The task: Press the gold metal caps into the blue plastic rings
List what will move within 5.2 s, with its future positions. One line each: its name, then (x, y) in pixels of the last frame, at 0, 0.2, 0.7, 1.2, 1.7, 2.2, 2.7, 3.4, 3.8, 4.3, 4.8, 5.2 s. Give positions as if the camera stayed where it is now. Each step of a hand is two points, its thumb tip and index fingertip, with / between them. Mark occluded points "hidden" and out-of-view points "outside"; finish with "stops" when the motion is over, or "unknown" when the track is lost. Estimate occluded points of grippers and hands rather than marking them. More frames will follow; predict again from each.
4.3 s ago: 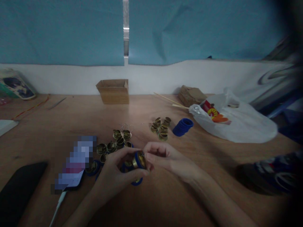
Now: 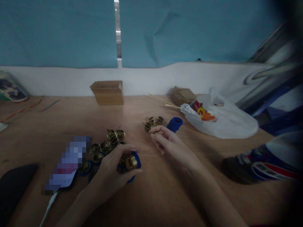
gold cap with blue ring: (133, 162) (142, 165) (143, 170) (138, 168) stops
gold metal cap: (155, 135) (155, 135) (155, 135) (155, 135) (153, 137) (149, 139) (134, 146) (142, 152) (143, 147) (141, 145) (140, 149) (142, 149)
blue plastic ring: (178, 120) (178, 120) (178, 120) (177, 121) (177, 120) (168, 121) (149, 134) (142, 151) (142, 146) (140, 144) (140, 146) (141, 147)
left hand: (137, 167)/(135, 150) (143, 173)/(144, 162) (148, 173)/(146, 168) (138, 150)/(132, 148) (162, 137)/(159, 132) (153, 135)/(152, 133) (136, 141)/(139, 143) (146, 165)/(146, 148) (140, 154)/(143, 137) (136, 143)/(140, 134) (136, 145)/(140, 136) (137, 146)/(141, 138)
right hand: (151, 133)/(151, 132) (159, 128)/(160, 127) (177, 123)/(176, 124) (172, 121)/(171, 114) (174, 121)/(173, 115) (167, 124)/(168, 115) (147, 139)/(147, 130) (146, 159)/(138, 140) (147, 155)/(139, 136) (145, 153)/(141, 133) (145, 147)/(138, 144) (145, 148)/(137, 145)

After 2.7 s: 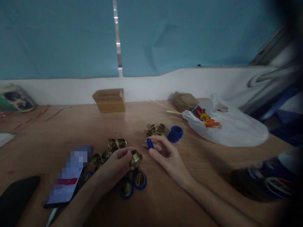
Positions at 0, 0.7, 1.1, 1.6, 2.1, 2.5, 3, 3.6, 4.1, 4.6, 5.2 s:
gold metal cap: (135, 158) (143, 164) (144, 158) (142, 157) (142, 160) (143, 161) (143, 164) (147, 160) (143, 155) (145, 154) (143, 158)
blue plastic ring: (150, 145) (143, 163) (143, 157) (141, 155) (141, 157) (142, 158) (142, 159) (145, 158) (141, 153) (144, 153) (142, 157)
left hand: (137, 152)/(140, 153) (148, 179)/(147, 159) (142, 166)/(144, 148) (137, 155)/(141, 145) (137, 156)/(141, 147) (138, 157)/(142, 149) (139, 158)/(142, 149) (142, 159)/(144, 149) (139, 155)/(143, 149) (142, 161)/(144, 149) (143, 164)/(141, 155)
right hand: (149, 150)/(148, 140) (148, 173)/(138, 153) (149, 168)/(140, 148) (146, 166)/(142, 144) (147, 159)/(139, 155) (146, 160)/(139, 156) (148, 157)/(142, 155) (149, 151)/(147, 157) (147, 151)/(146, 152) (149, 149)/(150, 161) (147, 157)/(147, 166)

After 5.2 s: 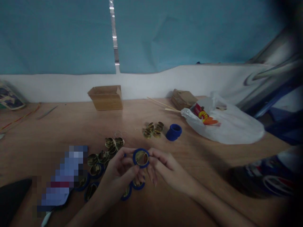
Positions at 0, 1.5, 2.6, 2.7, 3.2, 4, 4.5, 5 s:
gold metal cap: (142, 158) (137, 157) (103, 136) (104, 137) (104, 137) (111, 141) (114, 142) (116, 144)
blue plastic ring: (141, 158) (137, 158) (103, 138) (104, 138) (105, 138) (111, 142) (114, 143) (116, 145)
left hand: (141, 164)/(139, 155) (143, 166)/(139, 147) (113, 139)/(102, 130) (113, 140)/(102, 130) (114, 140)/(103, 131) (121, 145)/(111, 134) (122, 146)/(113, 135) (124, 149)/(115, 137)
right hand: (146, 157)/(146, 166) (159, 148)/(153, 140) (124, 133)/(126, 129) (123, 133)/(124, 129) (125, 134)/(126, 130) (148, 151)/(148, 153) (139, 155)/(142, 151) (139, 155)/(143, 153)

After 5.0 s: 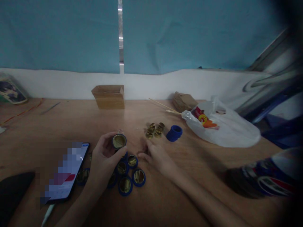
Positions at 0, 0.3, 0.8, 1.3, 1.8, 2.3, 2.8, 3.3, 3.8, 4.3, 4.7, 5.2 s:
gold metal cap: (119, 141) (125, 144) (135, 155) (137, 158) (135, 160) (136, 162) (140, 157) (139, 158) (139, 158) (138, 161) (138, 155) (135, 155)
blue plastic ring: (119, 142) (125, 145) (134, 155) (136, 158) (138, 160) (139, 162) (139, 157) (139, 158) (139, 158) (139, 161) (138, 156) (136, 155)
left hand: (128, 146)/(119, 135) (132, 150)/(125, 137) (136, 158)/(138, 146) (134, 161)/(140, 150) (135, 163)/(139, 151) (139, 167)/(141, 153) (142, 163)/(141, 151) (139, 163)/(141, 150) (140, 163)/(141, 150) (142, 165)/(141, 151) (140, 163)/(139, 146) (136, 160)/(137, 148)
right hand: (140, 153)/(144, 152) (141, 153)/(148, 156) (147, 149)/(150, 155) (144, 152)/(148, 158) (140, 159)/(147, 162) (142, 156)/(150, 161) (141, 148)/(146, 159) (139, 149)/(147, 159) (140, 148)/(148, 160) (141, 151)/(147, 163) (145, 145)/(149, 159) (140, 164)/(142, 167)

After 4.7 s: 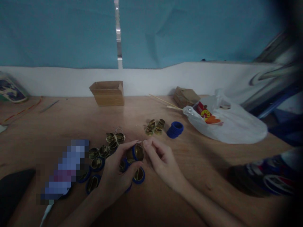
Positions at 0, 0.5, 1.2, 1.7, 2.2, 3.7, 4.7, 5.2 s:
gold metal cap: (136, 153) (133, 152) (152, 163) (142, 161) stops
blue plastic ring: (136, 153) (134, 152) (153, 164) (142, 162) stops
gold metal cap: (149, 131) (149, 131) (149, 131) (149, 131) (151, 129) (143, 142) (145, 146) (147, 141)
blue plastic ring: (178, 126) (178, 126) (178, 126) (177, 127) (180, 125) (143, 142) (144, 144) (147, 141)
left hand: (139, 160)/(137, 143) (134, 157)/(135, 146) (153, 170)/(160, 158) (151, 149)/(145, 147) (156, 130)/(154, 124) (139, 140)/(142, 133) (142, 142)/(144, 137) (144, 146)/(143, 136)
right hand: (143, 142)/(147, 156) (138, 161)/(140, 165) (163, 126)/(164, 130) (174, 124)/(177, 118) (174, 123)/(176, 120) (144, 151)/(143, 133) (151, 140)/(154, 131) (154, 137)/(157, 128)

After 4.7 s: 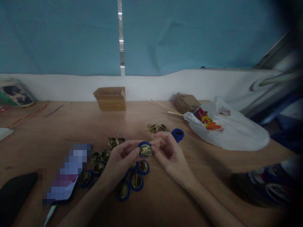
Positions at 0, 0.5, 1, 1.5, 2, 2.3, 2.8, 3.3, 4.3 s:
gold metal cap: (146, 151) (148, 147) (146, 146) (144, 149) (113, 128) (115, 129) (117, 131) (117, 131) (138, 156)
blue plastic ring: (145, 149) (147, 147) (145, 145) (144, 145) (113, 130) (115, 131) (117, 133) (117, 133) (135, 155)
left hand: (143, 148)/(145, 143) (145, 151)/(144, 142) (144, 151)/(142, 143) (142, 148)/(142, 140) (120, 132)/(111, 124) (121, 133)/(113, 124) (123, 134)/(117, 126) (123, 135)/(117, 127) (144, 151)/(150, 155)
right hand: (152, 146)/(154, 137) (155, 144)/(157, 134) (153, 146)/(153, 137) (151, 149)/(151, 141) (151, 144)/(149, 141) (140, 133)/(143, 132) unknown

